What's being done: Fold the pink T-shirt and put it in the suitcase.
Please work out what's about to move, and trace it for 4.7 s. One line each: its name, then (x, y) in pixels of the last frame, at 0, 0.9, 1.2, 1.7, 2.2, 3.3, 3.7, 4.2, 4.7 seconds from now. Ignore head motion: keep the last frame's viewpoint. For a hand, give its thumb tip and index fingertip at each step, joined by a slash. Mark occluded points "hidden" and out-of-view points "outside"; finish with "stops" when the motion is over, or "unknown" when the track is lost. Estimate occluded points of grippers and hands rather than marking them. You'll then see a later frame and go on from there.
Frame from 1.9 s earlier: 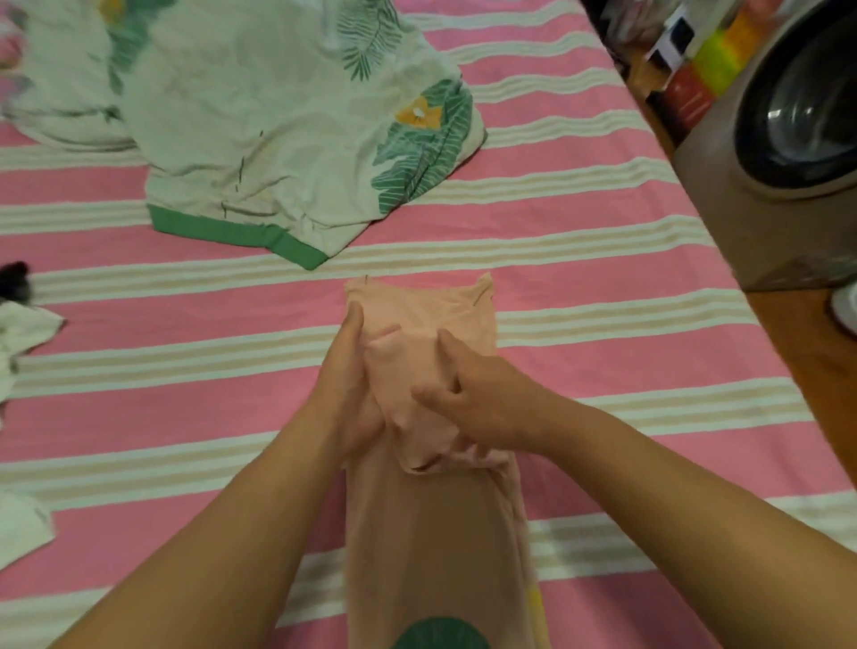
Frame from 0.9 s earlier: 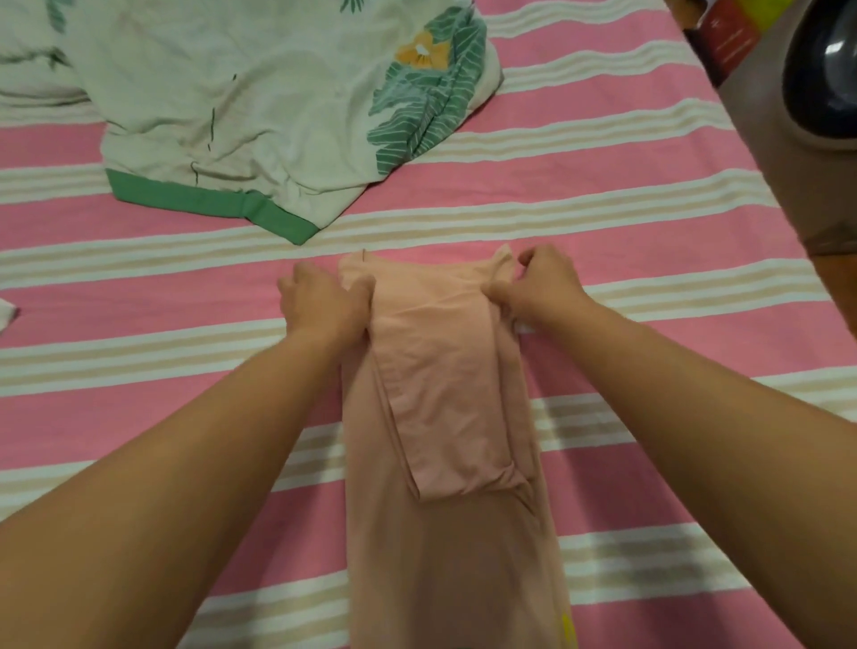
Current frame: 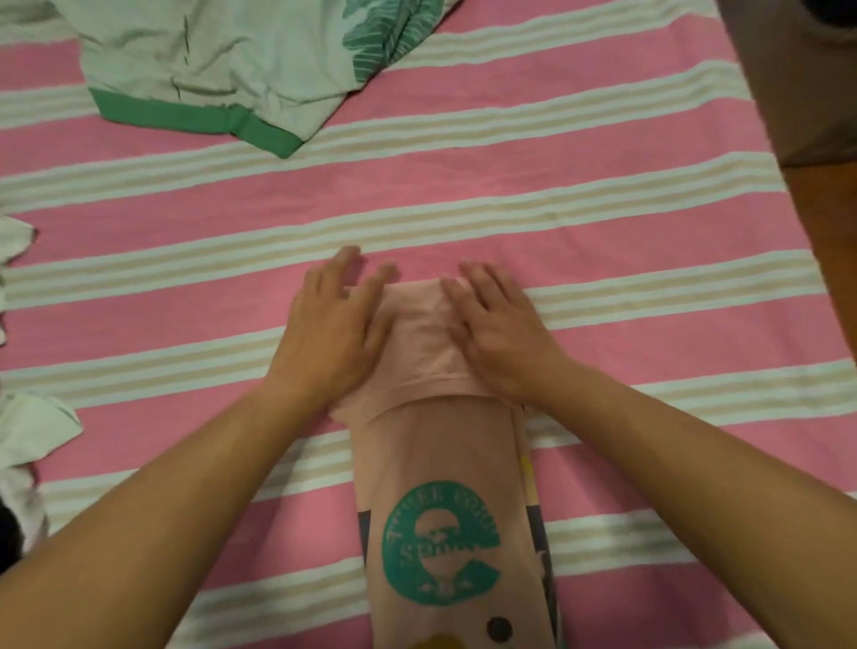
pink T-shirt: (449, 502) (440, 504) (442, 505) (445, 513) (456, 538) (457, 546) (453, 515) (450, 519) (456, 575)
left hand: (387, 305)/(383, 263) (352, 406)/(327, 421) (356, 314)/(339, 326) (383, 407)/(338, 434) (440, 461)/(425, 387) (409, 590)/(393, 555) (387, 639)/outside outside/(436, 633) outside
right hand: (455, 315)/(455, 283) (515, 335)/(531, 336) (463, 281)/(464, 283) (482, 279)/(480, 251) (462, 404)/(451, 358) (540, 566)/(545, 564) (548, 551)/(547, 572) (503, 647)/(497, 606) outside

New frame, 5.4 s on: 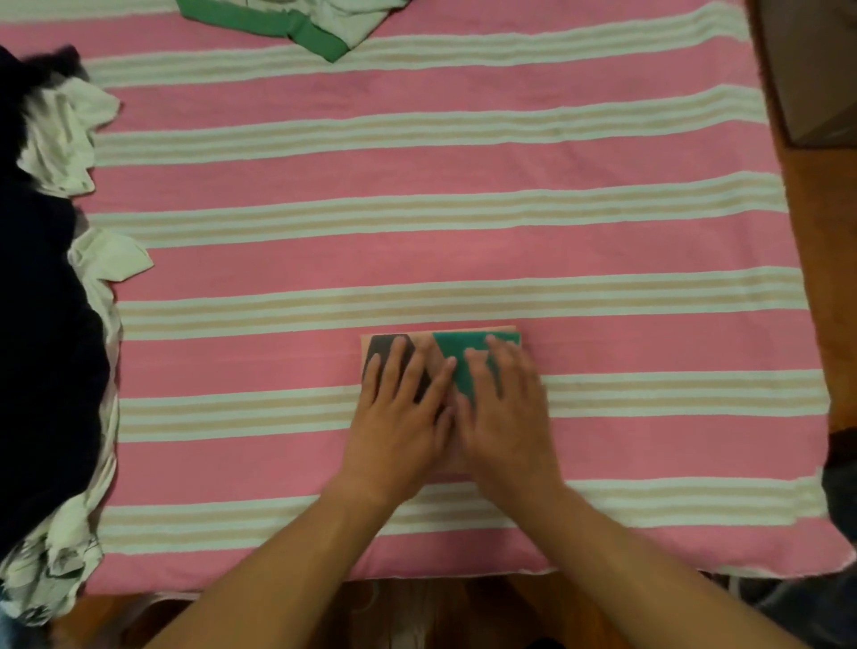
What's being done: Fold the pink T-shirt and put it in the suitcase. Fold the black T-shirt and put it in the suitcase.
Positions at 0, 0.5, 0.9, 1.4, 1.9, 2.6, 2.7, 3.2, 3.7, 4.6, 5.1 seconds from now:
pink T-shirt: (446, 388) (441, 395) (530, 556) outside outside outside outside outside hidden hidden hidden
black T-shirt: (43, 355) (43, 355) (43, 355) (43, 355) (43, 355) (43, 355) (43, 355) (43, 355) (43, 355) (43, 355) outside
left hand: (442, 405)/(439, 358) (395, 400)/(374, 355) (456, 519)/(484, 462) outside outside outside outside outside unknown
right hand: (467, 388)/(479, 353) (486, 388)/(493, 349) (578, 540)/(583, 494) outside outside outside outside outside unknown

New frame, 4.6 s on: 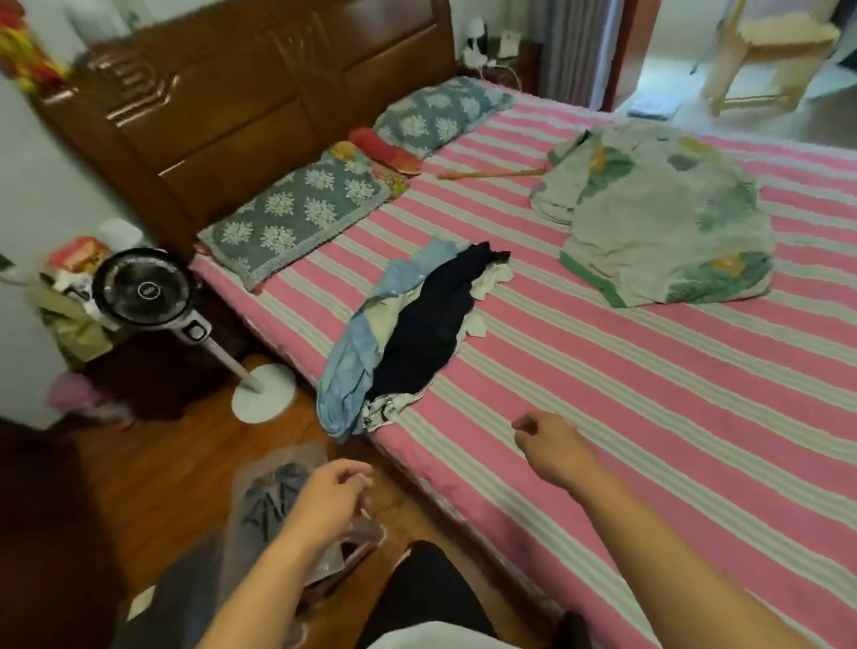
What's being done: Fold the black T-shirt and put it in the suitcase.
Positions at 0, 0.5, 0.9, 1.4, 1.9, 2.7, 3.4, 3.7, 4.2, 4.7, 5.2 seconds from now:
black T-shirt: (428, 321) (429, 317) (430, 319) (518, 304) (791, 354) (703, 278) (612, 359) (644, 380) (668, 379) (614, 426) (630, 368)
left hand: (359, 477)/(373, 472) (390, 378)/(385, 371) (384, 361)/(380, 363) (509, 193)/(490, 191) outside (666, 48)/(669, 69) (744, 151)/(730, 165) (609, 361)/(627, 331) (610, 322)/(616, 320) (732, 307)/(729, 294) (585, 221)/(597, 215)
right hand: (521, 432)/(514, 423) (446, 375)/(442, 379) (446, 391)/(445, 393) (481, 308)/(505, 243) outside outside (688, 214)/(707, 179) (770, 244)/(745, 245) outside (667, 343)/(682, 340) (837, 500)/(826, 493)

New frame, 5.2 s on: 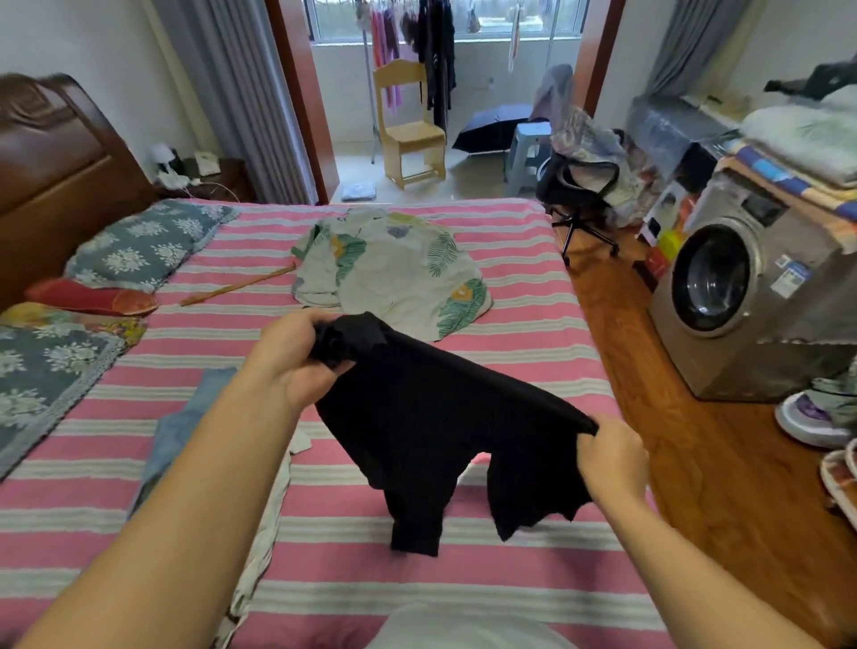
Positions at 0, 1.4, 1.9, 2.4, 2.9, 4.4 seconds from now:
black T-shirt: (442, 415) (433, 487) (429, 501) (437, 513) (438, 515) (433, 508)
left hand: (346, 330)/(353, 320) (430, 495)/(443, 474) (437, 471)/(447, 466) (449, 476)/(452, 475) (454, 488)/(454, 488) (445, 410)/(439, 405)
right hand: (593, 439)/(587, 438) (469, 469)/(464, 486) (460, 486)/(448, 469) (455, 477)/(455, 475) (459, 475)/(455, 472) (446, 407)/(458, 406)

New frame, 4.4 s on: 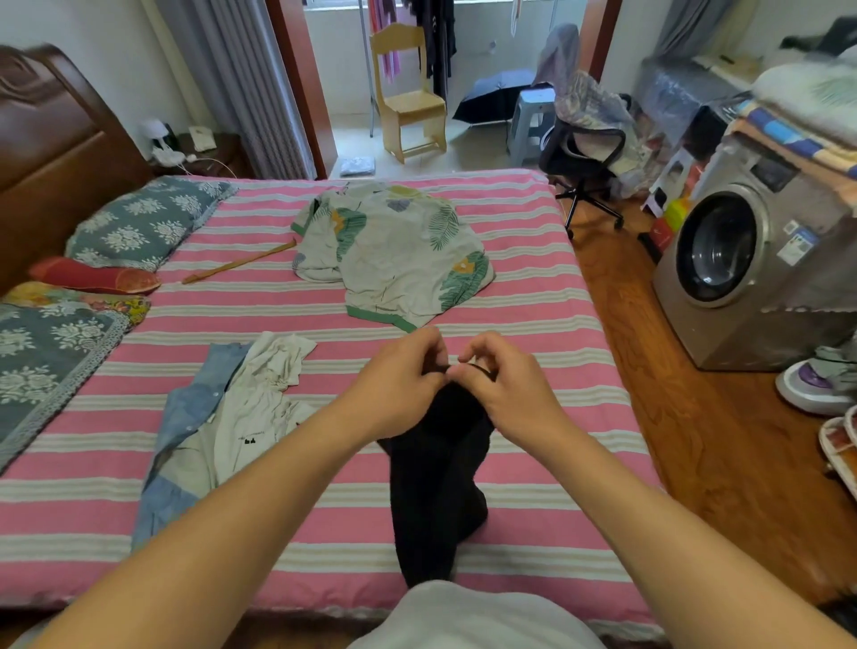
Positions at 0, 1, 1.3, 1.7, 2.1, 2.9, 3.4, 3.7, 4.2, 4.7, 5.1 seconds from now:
black T-shirt: (437, 462) (433, 430) (431, 488) (426, 518) (420, 518) (432, 115) (451, 308) (450, 407) (444, 433) stops
left hand: (447, 369)/(441, 364) (232, 436)/(239, 431) (242, 566)/(257, 553) (257, 592)/(254, 597) (247, 589)/(257, 588) outside (296, 330)/(298, 323) (329, 512)/(337, 503) (318, 555)/(314, 564) (348, 512)/(340, 502) (480, 382)/(473, 365)
right hand: (448, 365)/(460, 365) (587, 408)/(587, 397) (613, 531)/(594, 513) (601, 621)/(597, 613) (582, 606)/(579, 612) outside (615, 320)/(612, 321) (578, 499)/(571, 494) (586, 572)/(587, 570) (572, 532)/(579, 529) (548, 370)/(552, 366)

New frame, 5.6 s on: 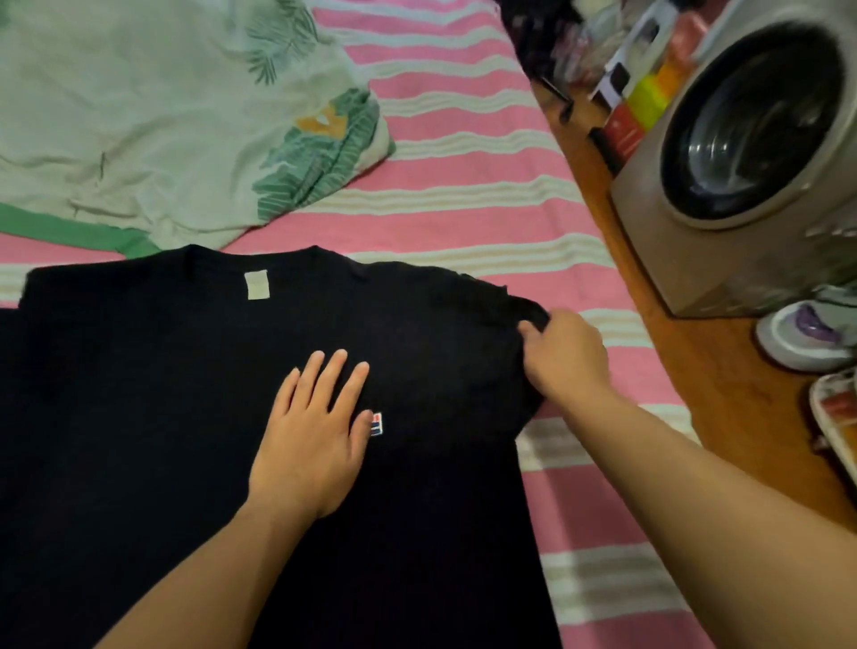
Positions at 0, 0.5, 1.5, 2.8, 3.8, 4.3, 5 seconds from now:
black T-shirt: (268, 468) (244, 467) (290, 637) (171, 599) (196, 525) (217, 523) (201, 535)
left hand: (368, 409)/(357, 362) (368, 402)/(359, 359) (381, 364)/(375, 294) outside (125, 324)/(107, 318) (94, 465)/(71, 502) (71, 358)/(70, 363)
right hand: (525, 324)/(541, 340) (561, 366)/(571, 366) outside outside (273, 454)/(286, 393) (280, 454)/(299, 401) (218, 472)/(258, 408)

